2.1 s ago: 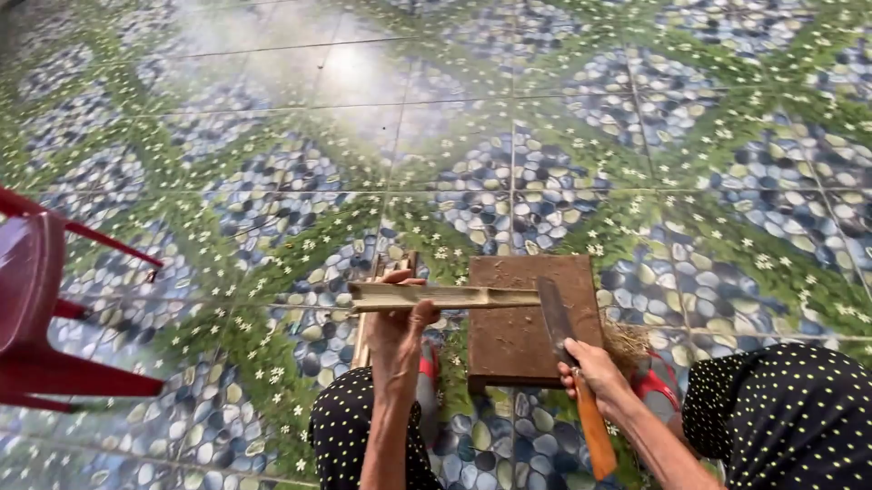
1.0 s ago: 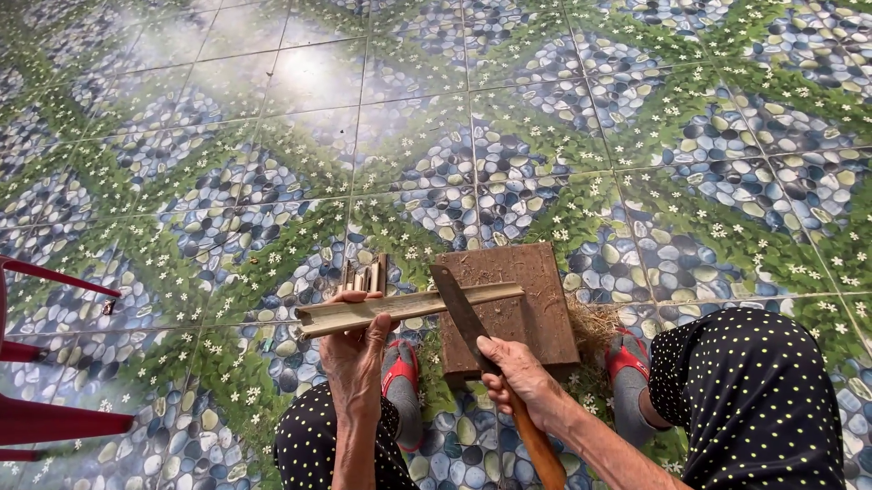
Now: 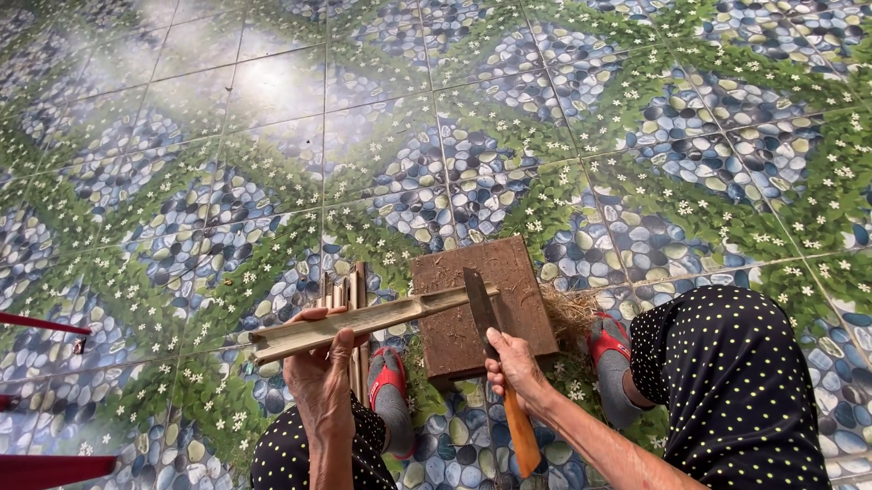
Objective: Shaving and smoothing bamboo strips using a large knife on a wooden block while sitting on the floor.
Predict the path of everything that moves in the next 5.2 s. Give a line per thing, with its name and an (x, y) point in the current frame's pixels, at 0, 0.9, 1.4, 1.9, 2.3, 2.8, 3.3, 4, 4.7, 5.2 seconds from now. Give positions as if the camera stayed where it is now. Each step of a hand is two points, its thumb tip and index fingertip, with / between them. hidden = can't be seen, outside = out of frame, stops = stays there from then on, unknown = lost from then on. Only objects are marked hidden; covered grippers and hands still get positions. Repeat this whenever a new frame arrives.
split bamboo piece: (381, 317) (377, 324) (383, 320) (388, 322) (406, 331) (389, 325) (393, 337) (425, 366) stops
large knife with wooden handle: (499, 359) (478, 374) (504, 369) (471, 331) (465, 321) (504, 315) (495, 325) (491, 323) (491, 324) (484, 330)
left hand: (347, 330)/(326, 314) (345, 336)/(324, 320) (351, 331)/(334, 309) (377, 335)/(352, 312) (416, 350)/(388, 319) (381, 330)/(368, 320) (405, 341)/(391, 333) (454, 364)/(441, 362) (448, 357)/(439, 342) (446, 358)/(441, 341)
right hand: (488, 330)/(493, 349) (463, 346)/(457, 352) (487, 341)/(496, 360) (449, 345)/(440, 330) (429, 333)/(431, 328) (476, 315)/(488, 322) (467, 334)/(455, 315) (462, 332)/(482, 346) (460, 337)/(456, 331) (456, 343)/(453, 344)

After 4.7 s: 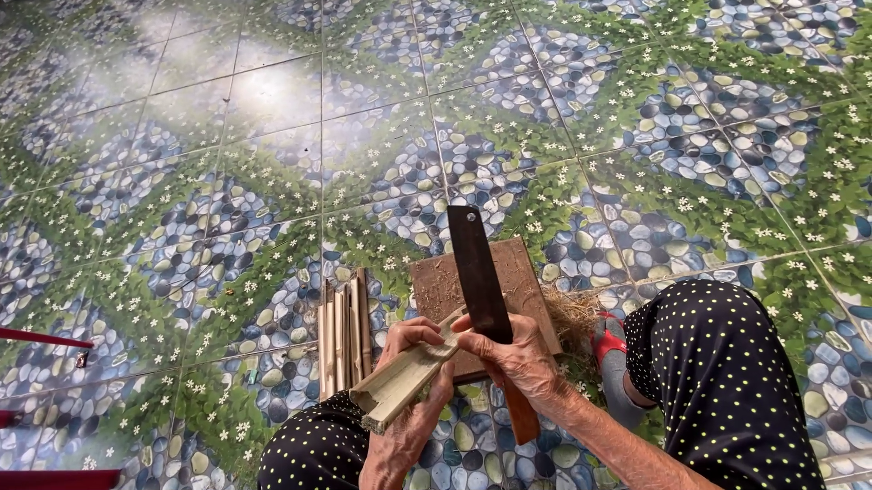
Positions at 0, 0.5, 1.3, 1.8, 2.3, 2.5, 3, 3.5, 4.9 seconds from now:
split bamboo piece: (424, 362) (423, 367) (383, 340) (492, 291) (512, 284) (466, 292) (467, 292) (496, 277) (482, 319)
large knife with wooden handle: (490, 324) (484, 330) (511, 325) (570, 285) (550, 293) (519, 302) (512, 361) (566, 317) (579, 319)
left hand: (448, 359)/(438, 343) (446, 359)/(440, 342) (398, 336)/(382, 334) (458, 357)/(473, 357) (498, 356)/(494, 336) (476, 323)/(476, 315) (449, 319)/(455, 342) (488, 296)/(501, 282) (467, 335)/(485, 331)
right hand: (459, 338)/(456, 333) (456, 344)/(454, 346) (479, 323)/(476, 331) (541, 271)/(552, 289) (515, 296)/(537, 314) (510, 324)/(504, 273) (494, 370)/(488, 369) (553, 299)/(529, 267) (567, 310)/(552, 323)

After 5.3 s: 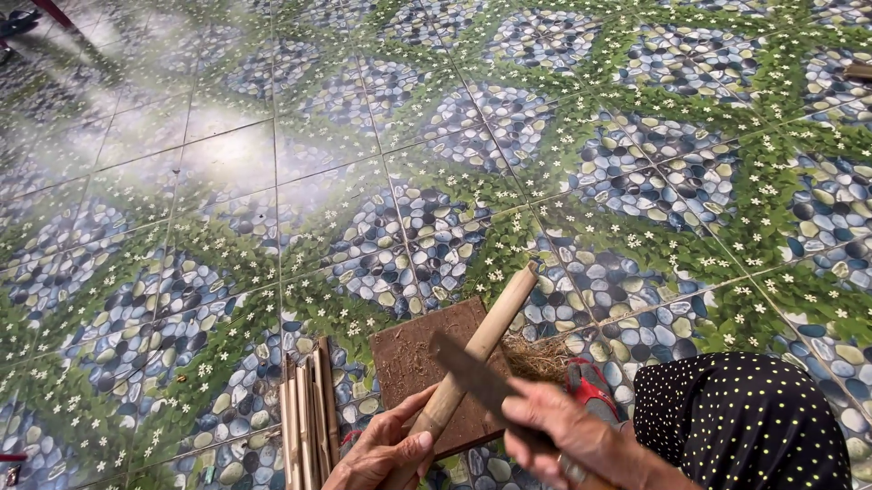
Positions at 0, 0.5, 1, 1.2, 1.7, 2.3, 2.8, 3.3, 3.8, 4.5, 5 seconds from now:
split bamboo piece: (443, 406) (434, 400) (432, 390) (380, 340) (360, 392) (350, 393) (387, 403) (332, 392) (344, 396) stops
large knife with wooden handle: (523, 421) (535, 396) (594, 348) (585, 353) (536, 396) (519, 392) (510, 386) (502, 391) (508, 388) (526, 365) (519, 386)
left hand: (431, 432)/(449, 385) (438, 428)/(422, 432) (425, 424)/(408, 419) (383, 383)/(376, 376) (345, 374)/(337, 374) (337, 391)/(336, 391) (356, 380)/(362, 377) (345, 380)/(335, 369) (356, 383)/(342, 375) (354, 382)/(341, 375) (363, 382)/(350, 375)
right hand: (504, 407)/(488, 411) (522, 379)/(504, 387) (578, 313)/(559, 310) (570, 318)/(552, 317) (523, 374)/(515, 352) (503, 367)/(506, 362) (491, 381)/(475, 356) (490, 384)/(480, 378) (489, 379)/(475, 370) (508, 352)/(504, 343) (491, 379)/(480, 381)

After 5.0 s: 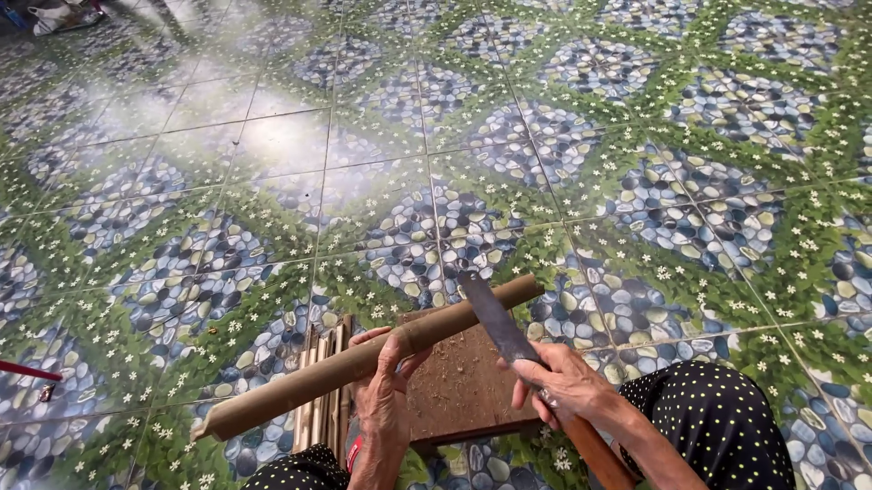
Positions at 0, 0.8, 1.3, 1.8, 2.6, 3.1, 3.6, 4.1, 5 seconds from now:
split bamboo piece: (377, 354) (368, 358) (380, 354) (416, 357) (464, 356) (482, 351) (406, 350) (392, 359) (394, 357)
large knife with wooden handle: (537, 376) (534, 373) (528, 375) (501, 381) (509, 371) (549, 348) (518, 376) (502, 400) (483, 411)
left hand: (398, 341)/(385, 335) (403, 343)/(390, 335) (409, 349)/(399, 337) (406, 343)/(411, 339) (476, 378)/(471, 345) (477, 383)/(482, 348) (398, 362)/(391, 338) (391, 359)/(390, 343) (387, 364)/(378, 352)
right hand: (512, 364)/(499, 366) (512, 356)/(499, 351) (507, 354)/(499, 347) (475, 394)/(474, 392) (480, 361)/(496, 384) (540, 309)/(547, 327) (503, 346)/(499, 345) (484, 373)/(490, 374) (460, 379)/(470, 390)

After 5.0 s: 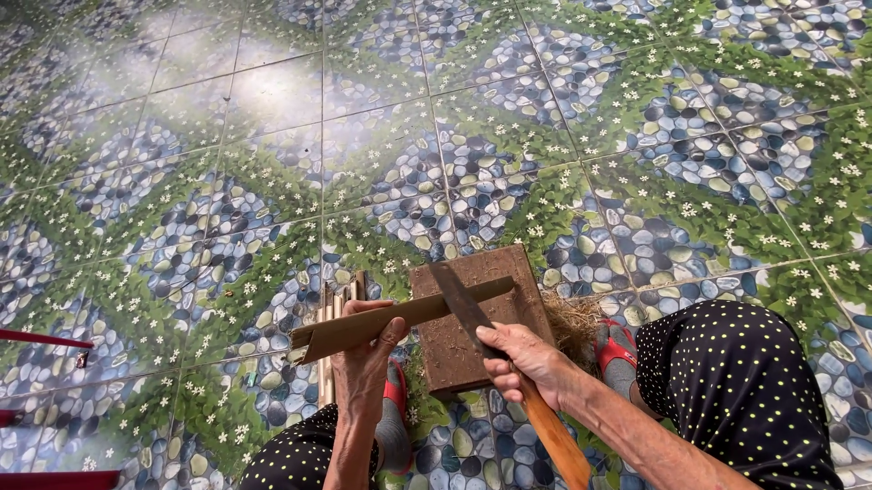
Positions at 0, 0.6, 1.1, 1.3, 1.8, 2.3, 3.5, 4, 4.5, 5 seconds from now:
split bamboo piece: (406, 314) (404, 314) (413, 314) (417, 313) (417, 316) (417, 317) (399, 311) (398, 312) (399, 312) (466, 301)
large knife with wooden handle: (500, 362) (502, 357) (487, 333) (480, 336) (484, 338) (488, 334) (508, 357) (505, 353) (496, 357) (533, 337)
left hand: (399, 321)/(388, 309) (397, 320)/(385, 306) (412, 327)/(393, 304) (414, 328)/(393, 304) (415, 331)/(391, 308) (418, 325)/(395, 309) (387, 321)/(369, 306) (393, 327)/(376, 304) (388, 329)/(372, 306) (396, 325)/(383, 303)
right hand: (475, 332)/(486, 342) (479, 328)/(481, 342) (509, 344)/(477, 309) (502, 347)/(476, 311) (492, 346)/(477, 309) (499, 341)/(480, 306) (489, 325)/(495, 340) (481, 323)/(490, 339) (477, 327)/(480, 343) (523, 305)/(528, 321)

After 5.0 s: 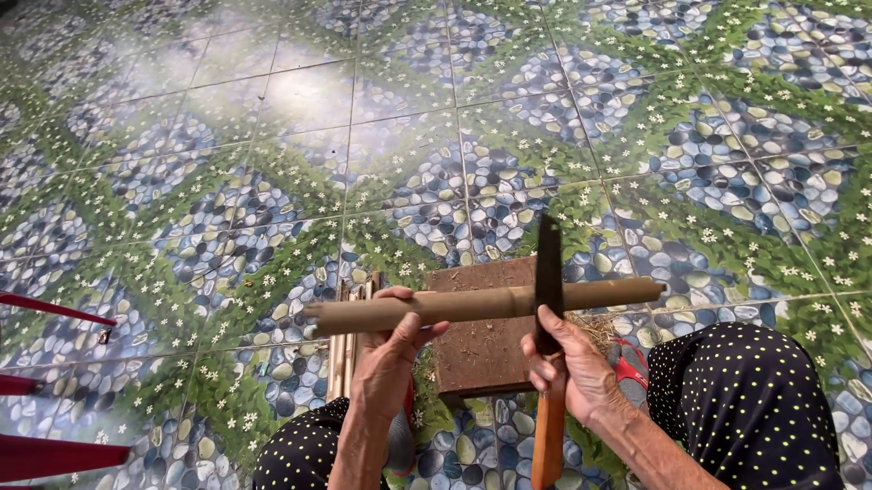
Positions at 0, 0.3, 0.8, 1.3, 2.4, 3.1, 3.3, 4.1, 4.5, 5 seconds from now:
split bamboo piece: (486, 304) (555, 274) (549, 288) (479, 311) (471, 306) (481, 309) (478, 312) (462, 308) (460, 310) (465, 319)
large knife with wooden handle: (549, 344) (603, 302) (585, 309) (565, 332) (581, 331) (541, 377) (562, 360) (601, 334) (598, 335) (550, 369)
left hand: (419, 321)/(407, 299) (395, 320)/(394, 301) (484, 363)/(466, 309) (464, 354)/(459, 313) (450, 346)/(451, 305) (473, 340)/(464, 308) (466, 346)/(463, 305) (445, 341)/(442, 301) (438, 345)/(437, 302) (452, 351)/(449, 308)
right hand: (541, 313)/(545, 329) (596, 274)/(595, 288) (568, 291)/(562, 301) (545, 313)/(539, 338) (562, 299)/(564, 292) (519, 350)/(494, 312) (540, 328)/(515, 298) (586, 295)/(568, 261) (579, 295)/(557, 266) (533, 339)/(523, 300)

